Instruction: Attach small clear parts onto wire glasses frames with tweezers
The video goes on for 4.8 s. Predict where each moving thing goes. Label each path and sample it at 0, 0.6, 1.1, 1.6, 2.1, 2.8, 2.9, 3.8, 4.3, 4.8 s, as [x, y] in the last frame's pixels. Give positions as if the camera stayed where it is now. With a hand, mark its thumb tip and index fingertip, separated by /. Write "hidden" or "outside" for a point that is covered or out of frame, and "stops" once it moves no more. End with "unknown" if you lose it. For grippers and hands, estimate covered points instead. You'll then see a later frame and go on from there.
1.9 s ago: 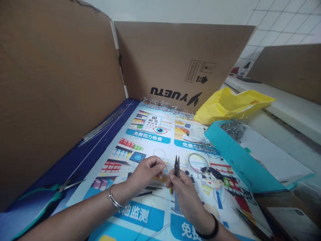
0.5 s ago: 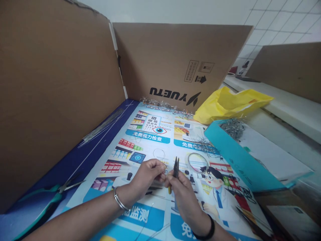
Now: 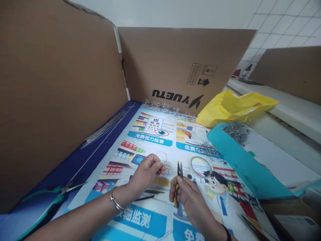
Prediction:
yellow-handled needle-nose pliers: [180, 179] [178, 181] [181, 181] [177, 185] [176, 184] [170, 185] stops
thin wire glasses frame: [165, 167] [168, 175] [171, 177] [169, 178] [165, 172] [162, 168] stops
left hand: [163, 162]/[161, 167] [168, 172]/[167, 176] [171, 174]/[169, 172] [171, 174]/[173, 178] [164, 166]/[165, 173] [161, 163]/[162, 168] [161, 163]/[161, 168] [163, 167]/[159, 175] unknown
right hand: [178, 176]/[173, 185] [175, 180]/[172, 189] [175, 180]/[173, 184] [170, 183]/[170, 188] [171, 183]/[167, 182] [169, 185]/[168, 200] [169, 185]/[169, 200] [167, 186]/[168, 201] [167, 185]/[168, 201] [168, 185]/[167, 198]

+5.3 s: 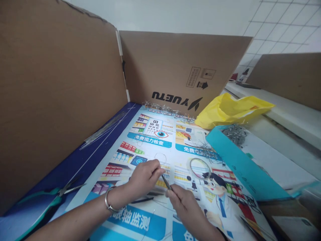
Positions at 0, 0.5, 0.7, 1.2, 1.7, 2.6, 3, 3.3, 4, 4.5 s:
yellow-handled needle-nose pliers: [170, 188] [171, 186] [171, 185] [170, 185] [172, 185] [175, 185] [176, 184] [175, 185] [180, 178] [177, 183]
thin wire glasses frame: [163, 171] [163, 169] [163, 169] [164, 171] [163, 171] [158, 166] [160, 176] [160, 182] [165, 171] [163, 176]
left hand: [163, 169]/[157, 176] [162, 167]/[155, 175] [163, 169]/[157, 178] [164, 170]/[162, 180] [162, 170]/[157, 178] [154, 165]/[146, 170] [155, 182]/[149, 187] [157, 187]/[150, 191] [165, 168]/[165, 178] [165, 166]/[162, 176]
right hand: [168, 190]/[173, 203] [168, 187]/[170, 198] [169, 186]/[172, 198] [169, 185]/[171, 197] [170, 187]/[174, 195] [172, 187]/[175, 194] [173, 185]/[174, 183] [175, 186]/[174, 182] [178, 180]/[179, 175] [176, 184]/[176, 178]

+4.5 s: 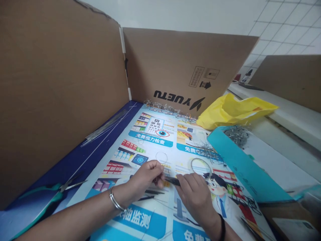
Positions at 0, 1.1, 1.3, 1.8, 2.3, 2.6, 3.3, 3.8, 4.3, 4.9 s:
yellow-handled needle-nose pliers: [178, 182] [176, 185] [176, 185] [176, 185] [176, 185] [176, 186] [174, 194] [180, 180] [172, 186] [172, 181]
thin wire glasses frame: [165, 175] [164, 178] [164, 178] [164, 178] [164, 178] [162, 177] [163, 181] [164, 167] [161, 166] [162, 171]
left hand: [167, 165]/[164, 175] [165, 170]/[162, 178] [165, 170]/[161, 177] [165, 170]/[161, 177] [165, 170]/[161, 177] [166, 169]/[161, 176] [165, 177]/[163, 187] [162, 166]/[160, 173] [161, 163]/[156, 171] [162, 168]/[158, 176]
right hand: [177, 183]/[177, 177] [179, 185]/[175, 178] [179, 185]/[176, 179] [179, 185]/[175, 179] [179, 185]/[175, 180] [178, 185]/[174, 181] [172, 196]/[180, 206] [175, 181]/[176, 182] [172, 186]/[170, 180] [171, 182]/[170, 179]

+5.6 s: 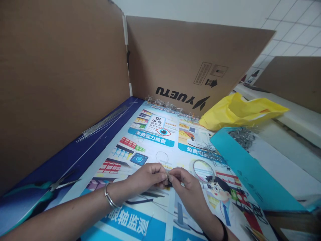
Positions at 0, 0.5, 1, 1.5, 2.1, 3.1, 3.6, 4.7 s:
yellow-handled needle-nose pliers: hidden hidden hidden hidden hidden [176, 185] [177, 181] [173, 178]
thin wire glasses frame: [168, 175] [166, 174] [166, 173] [164, 173] [167, 173] [162, 165] [161, 167] [158, 166]
left hand: [168, 175]/[166, 181] [164, 174]/[162, 180] [164, 173]/[162, 179] [163, 169]/[162, 176] [168, 169]/[163, 176] [161, 160]/[159, 166] [161, 160]/[158, 166] [159, 159]/[156, 166]
right hand: [171, 176]/[168, 178] [169, 176]/[166, 177] [171, 175]/[166, 176] [169, 176]/[165, 179] [168, 174]/[167, 176] [184, 197]/[179, 181] [183, 187]/[178, 183] [174, 182]/[174, 173]

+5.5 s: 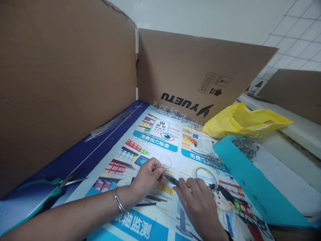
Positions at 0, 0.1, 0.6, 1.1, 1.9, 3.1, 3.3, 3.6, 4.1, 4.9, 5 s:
yellow-handled needle-nose pliers: [177, 183] [177, 183] [178, 184] [179, 186] [181, 186] [181, 186] [186, 183] stops
thin wire glasses frame: [165, 171] [165, 171] [166, 173] [166, 179] [168, 176] [168, 174] stops
left hand: [166, 168]/[162, 170] [166, 169]/[162, 170] [168, 165]/[164, 170] [168, 177]/[165, 183] [168, 175]/[163, 181] [167, 173]/[163, 180] [167, 172]/[161, 180] stops
right hand: [178, 187]/[179, 181] [177, 187]/[179, 182] [182, 188]/[180, 179] [189, 191]/[181, 182] [183, 189]/[182, 182] [182, 187]/[180, 184] [185, 185]/[186, 179] stops

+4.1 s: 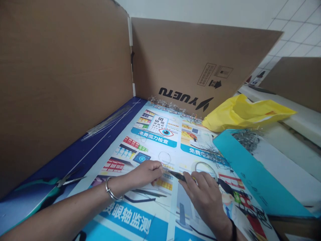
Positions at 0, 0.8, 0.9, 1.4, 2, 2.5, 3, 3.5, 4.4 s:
left hand: [165, 170]/[158, 179] [164, 169]/[159, 178] [164, 169]/[158, 178] [165, 170]/[159, 179] [165, 171]/[162, 178] [165, 171]/[161, 177] [162, 170]/[162, 178] [163, 171]/[163, 178] [166, 167]/[164, 174]

